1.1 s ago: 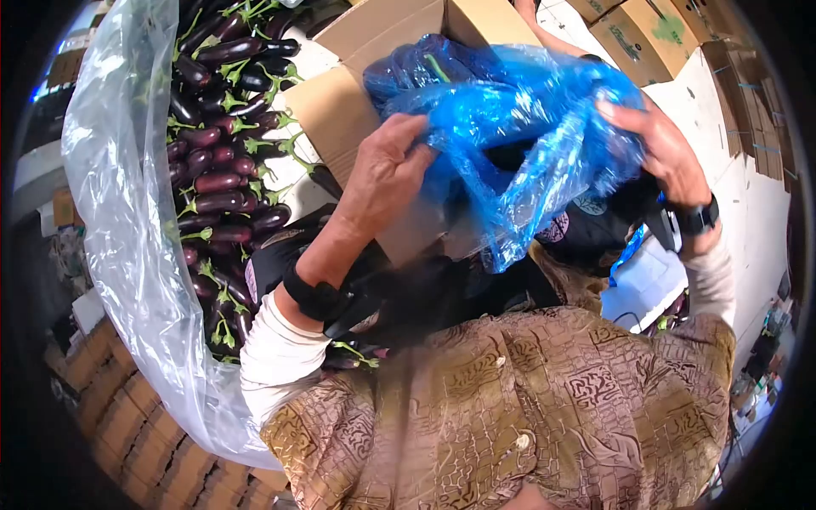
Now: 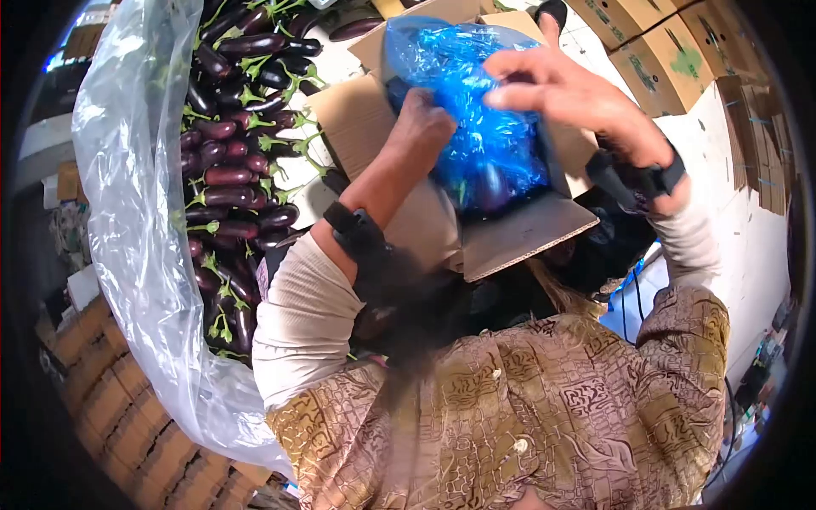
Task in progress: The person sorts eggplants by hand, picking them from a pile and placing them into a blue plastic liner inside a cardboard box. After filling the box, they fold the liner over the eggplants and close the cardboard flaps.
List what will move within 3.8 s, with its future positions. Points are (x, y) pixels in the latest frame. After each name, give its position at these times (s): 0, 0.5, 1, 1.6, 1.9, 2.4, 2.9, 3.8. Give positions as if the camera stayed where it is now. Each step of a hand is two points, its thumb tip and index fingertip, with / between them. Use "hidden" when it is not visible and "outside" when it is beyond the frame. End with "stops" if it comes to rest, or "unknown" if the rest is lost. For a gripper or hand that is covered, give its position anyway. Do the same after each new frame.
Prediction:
blue plastic liner with eggplants: (469, 112) (456, 119) (475, 139) (476, 136) (471, 129) (464, 126) (462, 98) (407, 14)
open cardboard box: (456, 143) (456, 143) (456, 143) (456, 143) (456, 143) (453, 132) (461, 102) (407, 19)
left hand: (460, 114)/(476, 89) (437, 104)/(440, 87) (458, 187)/(454, 182) (474, 148)/(478, 140) (460, 93)/(460, 78) (358, 124)/(337, 104) (373, 107)/(379, 99) (327, 45)/(327, 29)
right hand: (502, 100)/(488, 80) (466, 109)/(446, 93) (495, 161)/(479, 146) (507, 131)/(503, 115) (486, 109)/(474, 88) (486, 39)/(487, 11) (550, 47)/(539, 34) (559, 2)/outside

